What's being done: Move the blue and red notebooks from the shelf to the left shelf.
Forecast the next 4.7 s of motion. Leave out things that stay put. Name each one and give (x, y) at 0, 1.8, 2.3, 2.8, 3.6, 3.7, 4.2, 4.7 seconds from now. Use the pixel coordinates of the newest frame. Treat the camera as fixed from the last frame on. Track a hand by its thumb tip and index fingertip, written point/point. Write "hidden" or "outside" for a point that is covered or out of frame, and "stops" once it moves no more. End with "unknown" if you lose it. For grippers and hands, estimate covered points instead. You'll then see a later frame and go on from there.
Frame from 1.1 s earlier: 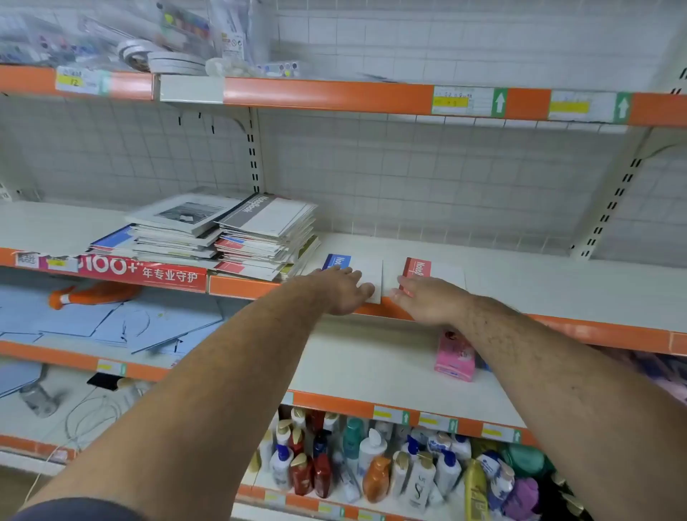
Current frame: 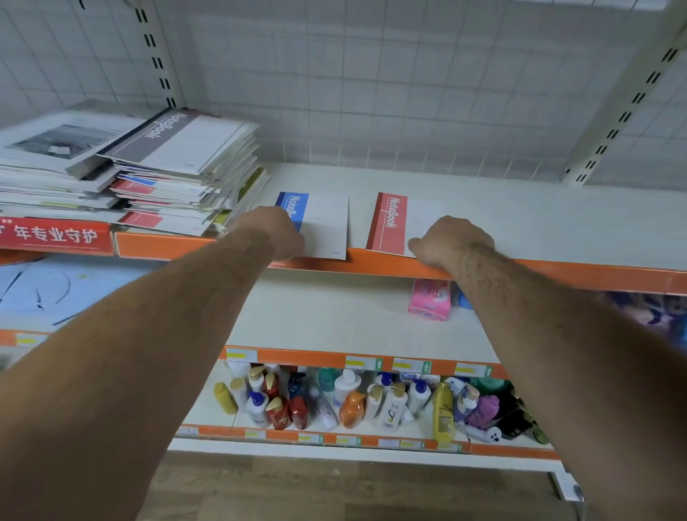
blue and white notebook: (313, 223) hidden hidden outside outside outside outside outside
red and white notebook: (410, 224) (224, 195) outside outside outside outside outside outside
right hand: (416, 238)/(435, 244) (291, 207)/(278, 197) unknown

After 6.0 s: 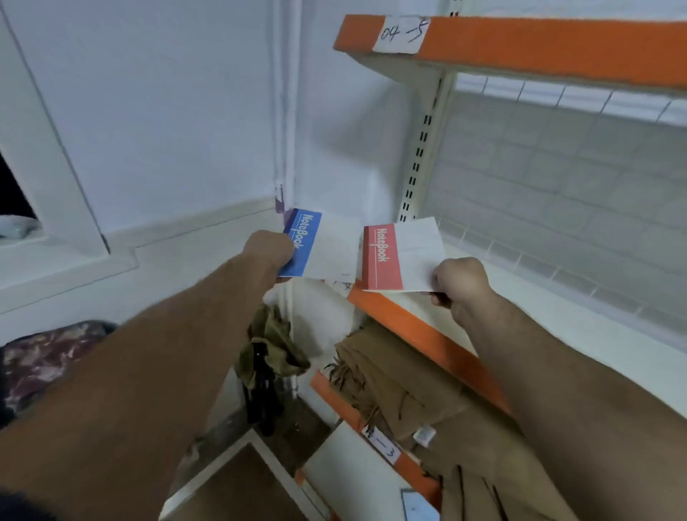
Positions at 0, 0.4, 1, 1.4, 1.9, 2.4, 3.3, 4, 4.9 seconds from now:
blue and white notebook: (320, 246) (343, 229) (350, 223) (357, 228) (431, 254) (479, 309) (476, 307) (476, 293) hidden
red and white notebook: (404, 256) (393, 243) (379, 246) (383, 249) (393, 259) (393, 259) (393, 259) (393, 259) hidden
left hand: (287, 251)/(284, 252) (315, 224)/(308, 223) (329, 218)/(317, 218) (328, 216)/(324, 213) (398, 250)/(400, 248) (449, 286)/(441, 286) (460, 299)/(445, 286) (605, 369)/(622, 345) unknown
right hand: (443, 280)/(436, 279) (436, 274)/(430, 271) (418, 281)/(409, 286) (419, 278)/(422, 279) (487, 284)/(480, 295) (519, 329)/(533, 324) (500, 335)/(510, 326) (626, 393)/outside unknown

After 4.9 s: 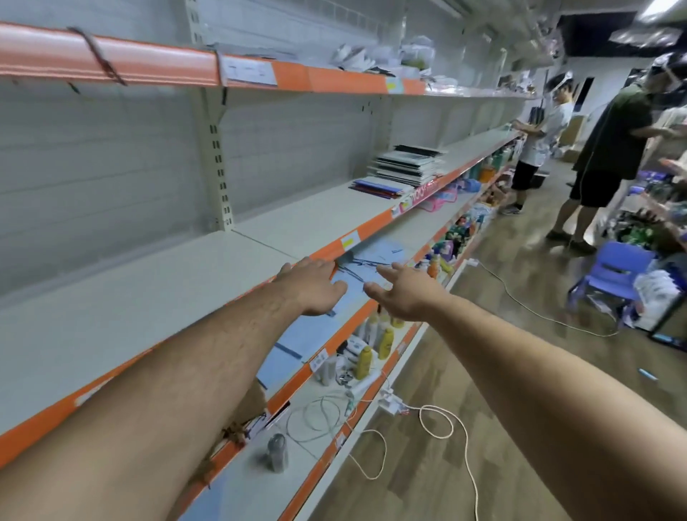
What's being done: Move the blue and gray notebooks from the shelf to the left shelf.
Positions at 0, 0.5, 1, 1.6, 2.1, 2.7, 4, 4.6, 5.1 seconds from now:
gray and white notebook: (419, 149) (419, 149) (419, 149) (419, 149) (419, 149) (419, 149) (423, 151) (430, 147) (433, 146)
left hand: (343, 280)/(331, 264) (442, 245)/(430, 232) (471, 209)/(464, 201) (505, 190)/(493, 186) (496, 177)/(483, 172) (458, 148)/(448, 143) (444, 152)/(431, 149) (440, 142)/(434, 149) (439, 150)/(438, 147)
right hand: (363, 283)/(378, 262) (451, 247)/(461, 238) (482, 208)/(494, 206) (516, 189)/(518, 190) (504, 179)/(504, 178) (467, 148)/(463, 147) (440, 151)/(443, 149) (446, 149)/(445, 148) (452, 146)/(449, 147)

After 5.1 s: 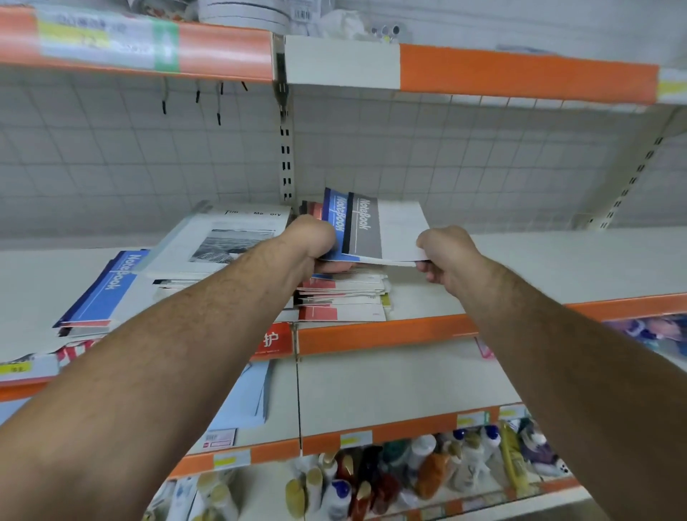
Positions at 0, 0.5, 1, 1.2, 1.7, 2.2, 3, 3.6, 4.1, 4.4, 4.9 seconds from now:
gray and white notebook: (386, 229) (321, 244) (85, 349) outside outside outside outside outside outside outside outside
blue and white notebook: (339, 222) (256, 259) outside outside hidden outside outside outside outside outside outside
left hand: (331, 251)/(336, 240) (236, 292)/(242, 278) outside outside unknown
right hand: (425, 247)/(416, 248) (368, 263)/(360, 261) (170, 367)/(150, 370) (28, 407)/outside outside outside outside outside outside outside outside

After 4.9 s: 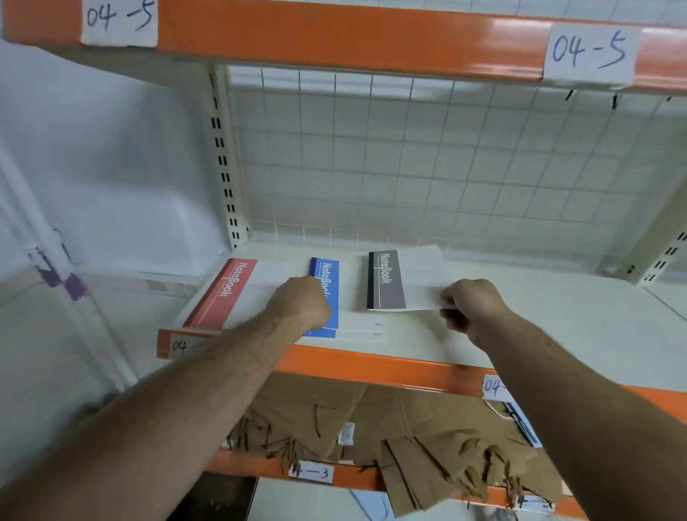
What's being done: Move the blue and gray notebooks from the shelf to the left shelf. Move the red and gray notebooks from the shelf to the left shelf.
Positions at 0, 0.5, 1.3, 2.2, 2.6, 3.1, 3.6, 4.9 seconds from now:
gray and white notebook: (408, 279) (420, 287) (442, 312) (441, 312) (450, 314) (450, 314) hidden hidden
left hand: (312, 305)/(315, 301) (308, 312)/(307, 311) (369, 287)/(360, 265) (410, 299)/(388, 269) (445, 309)/(427, 286) (659, 374)/(625, 322) outside outside
right hand: (449, 301)/(444, 299) (461, 309)/(455, 309) (487, 326)/(490, 330) (478, 334)/(492, 339) (487, 320)/(515, 323) outside outside unknown

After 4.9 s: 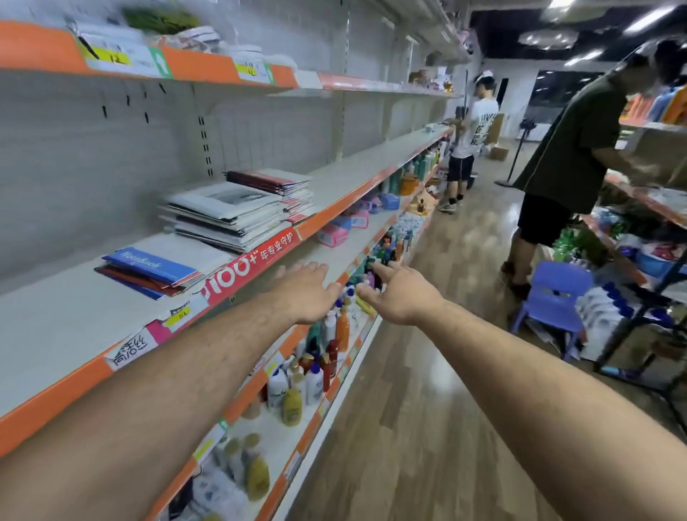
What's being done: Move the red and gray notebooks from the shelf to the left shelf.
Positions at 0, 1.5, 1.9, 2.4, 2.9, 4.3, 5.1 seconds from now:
left hand: (338, 281)/(324, 261) (304, 170)/(285, 170) (297, 174)/(284, 182) (296, 178)/(285, 186) (294, 176)/(286, 172) (286, 172)/(288, 172) (277, 178)/(275, 176)
right hand: (356, 285)/(376, 261) (308, 167)/(319, 180) (298, 178)/(304, 179) (305, 176)/(306, 175) (304, 175)/(303, 176) (299, 159)/(298, 169) (316, 171)/(307, 173)

